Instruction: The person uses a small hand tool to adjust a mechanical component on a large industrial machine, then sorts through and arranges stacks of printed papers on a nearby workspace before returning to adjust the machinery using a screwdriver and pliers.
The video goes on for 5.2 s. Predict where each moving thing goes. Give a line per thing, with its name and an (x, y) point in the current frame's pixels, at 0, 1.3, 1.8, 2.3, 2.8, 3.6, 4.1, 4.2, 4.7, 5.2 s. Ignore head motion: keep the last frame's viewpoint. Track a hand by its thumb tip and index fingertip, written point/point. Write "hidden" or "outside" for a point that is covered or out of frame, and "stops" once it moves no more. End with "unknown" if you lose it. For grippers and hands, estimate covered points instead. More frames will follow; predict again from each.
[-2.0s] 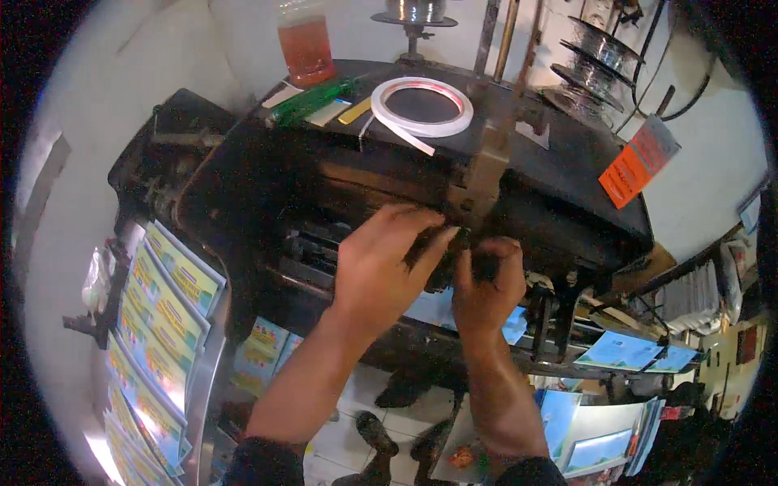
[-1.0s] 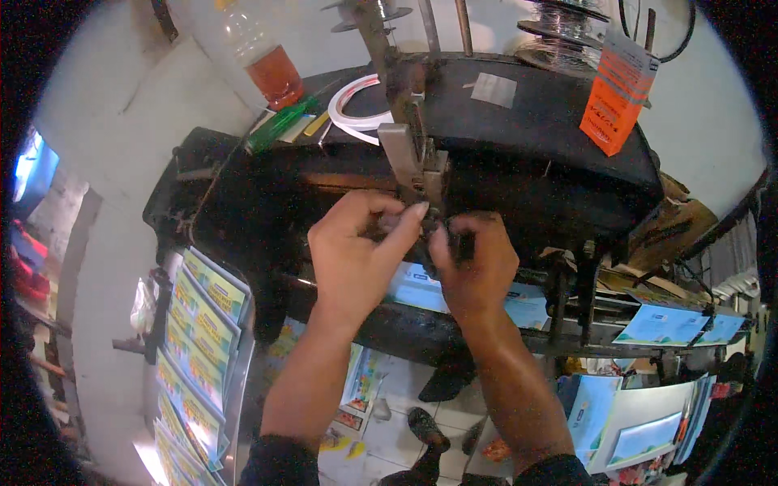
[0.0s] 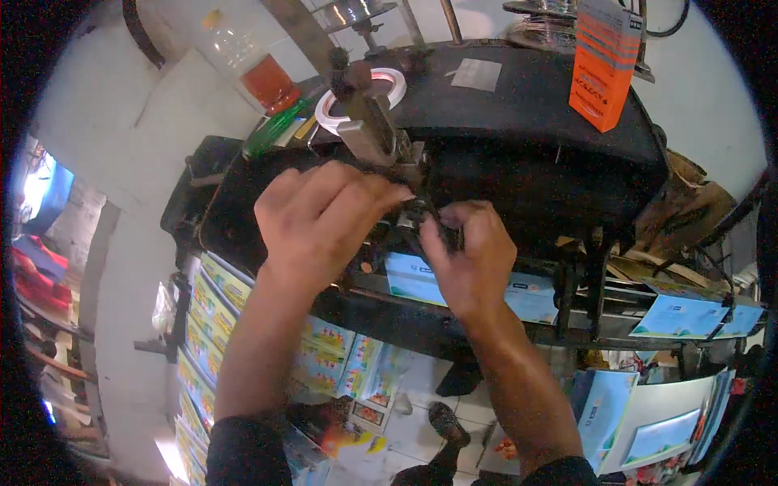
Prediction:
green-handled screwdriver: (292, 114) (292, 114) (292, 114) (288, 113) (251, 140) (355, 278) stops
left hand: (386, 199)/(372, 193) (392, 241)/(395, 208) (395, 212)/(383, 198) (277, 117)/(261, 107) (248, 168)/(230, 168) (344, 301)/(335, 274) (338, 288)/(345, 276) (340, 287)/(349, 277) stops

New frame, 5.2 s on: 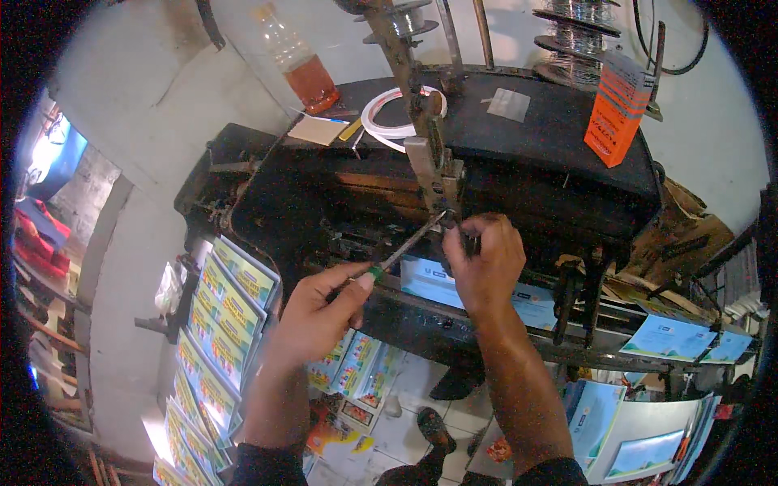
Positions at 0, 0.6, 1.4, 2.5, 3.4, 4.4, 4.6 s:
green-handled screwdriver: (378, 270) (393, 273) (511, 338) (533, 353) (606, 239) (566, 190) (563, 196)
left hand: (370, 279)/(378, 274) (382, 286)/(388, 292) (481, 355)/(477, 321) (534, 286)/(493, 221) (534, 277)/(490, 217) stops
right hand: (446, 230)/(465, 226) (451, 232)/(471, 227) (491, 336)/(496, 313) (525, 347)/(528, 336) (590, 248)/(592, 197) (576, 204)/(544, 171) (571, 211)/(536, 178)

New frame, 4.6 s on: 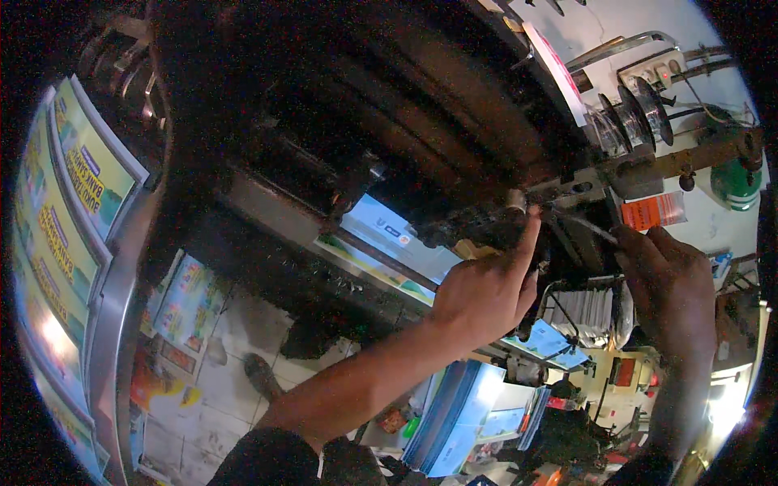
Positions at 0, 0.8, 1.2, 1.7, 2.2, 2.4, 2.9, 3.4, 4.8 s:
right hand: (636, 264)/(626, 227) (629, 264)/(624, 236) (619, 275)/(617, 247) (623, 262)/(624, 237) (618, 260)/(616, 231) (623, 267)/(622, 239) (626, 263)/(631, 249) (624, 259)/(625, 235) (620, 258)/(620, 232)

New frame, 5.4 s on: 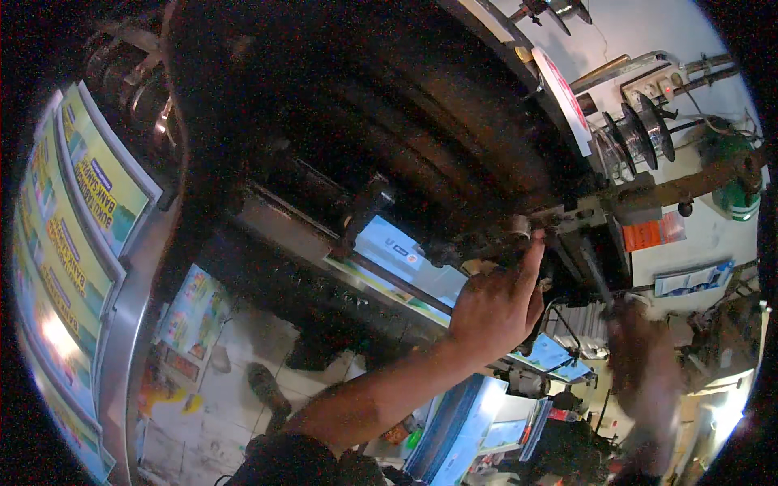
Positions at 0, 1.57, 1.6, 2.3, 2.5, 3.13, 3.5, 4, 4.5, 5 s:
green-handled screwdriver: (611, 304) (528, 309) (528, 309) (530, 314) (528, 312) (529, 310) (528, 311) (529, 317) stops
left hand: (534, 293)/(531, 228) (515, 311)/(524, 242) (516, 309)/(525, 241) (515, 305)/(526, 237) (513, 305)/(524, 238) (520, 298)/(530, 239) (525, 302)/(535, 239) (515, 306)/(518, 245) (514, 305)/(522, 245) (511, 302)/(526, 243)
right hand: (608, 333)/(607, 317) (528, 311)/(522, 290) (529, 310)/(523, 290) (531, 308)/(515, 291) (531, 310)/(517, 292) (518, 315)/(529, 287) (518, 322)/(535, 290) (515, 338)/(540, 295) (509, 333)/(536, 292) (513, 337)/(532, 304)

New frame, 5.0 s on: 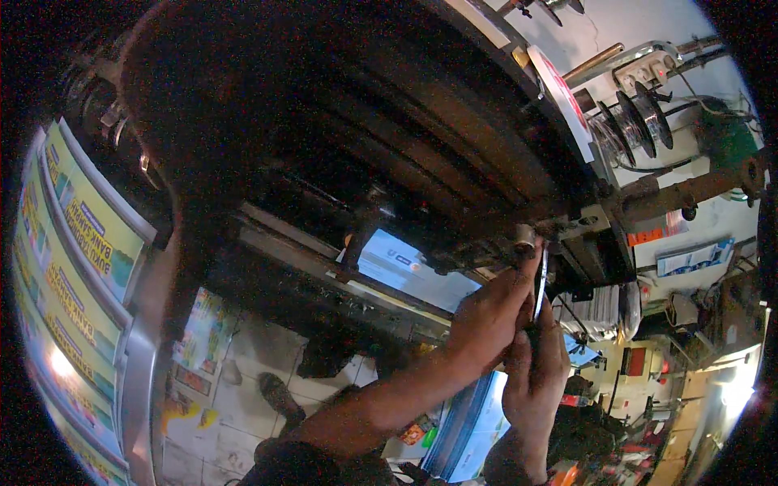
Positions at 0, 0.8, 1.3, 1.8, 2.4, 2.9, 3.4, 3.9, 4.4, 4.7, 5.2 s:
green-handled screwdriver: (535, 323) (545, 319) (548, 307) (539, 318) (522, 329) (502, 325) (501, 326) (507, 327) (497, 324) (500, 326) (507, 326)
left hand: (518, 302)/(531, 243) (530, 290)/(531, 233) (524, 276)/(535, 222) (528, 286)/(542, 223) (528, 309)/(534, 246) (495, 317)/(507, 287) (479, 321)/(500, 300) (514, 315)/(524, 267) (502, 333)/(512, 275) (485, 309)/(506, 280) (504, 304)/(509, 294)
right hand: (523, 339)/(539, 304) (534, 332)/(550, 286) (541, 315)/(544, 279) (558, 326)/(534, 289) (518, 340)/(536, 291) (491, 333)/(517, 288) (489, 336)/(516, 295) (492, 339)/(521, 290) (489, 334)/(520, 287) (495, 339)/(519, 293) (501, 340)/(516, 297)

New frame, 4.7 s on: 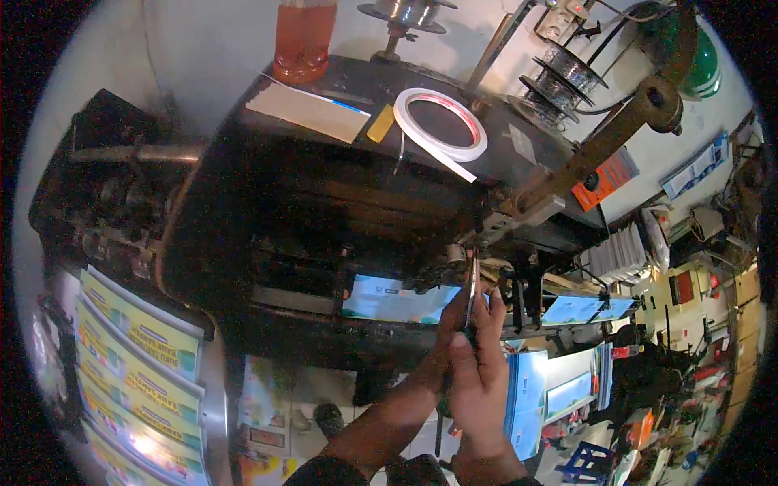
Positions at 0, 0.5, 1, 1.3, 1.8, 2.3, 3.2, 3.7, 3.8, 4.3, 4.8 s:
green-handled screwdriver: (467, 328) (475, 327) (473, 329) (471, 331) (510, 341) (546, 232) (547, 219) (544, 228) (545, 224) (551, 210) (559, 204)
left hand: (472, 311)/(488, 280) (484, 304)/(492, 292) (488, 308)/(493, 288) (491, 310)/(487, 280) (501, 297)/(474, 254) (498, 287)/(470, 245) (503, 286)/(474, 238) (480, 293)/(462, 253) (488, 298)/(466, 256) (507, 282)/(474, 237) (515, 286)/(484, 236)
right hand: (463, 340)/(478, 297) (469, 340)/(480, 299) (469, 339)/(478, 299) (464, 345)/(473, 305) (511, 372)/(511, 334) (504, 244)/(534, 233) (502, 223)/(515, 207) (495, 224)/(514, 200) (494, 226)/(511, 197) (503, 214)/(513, 193) (513, 210)/(526, 199)

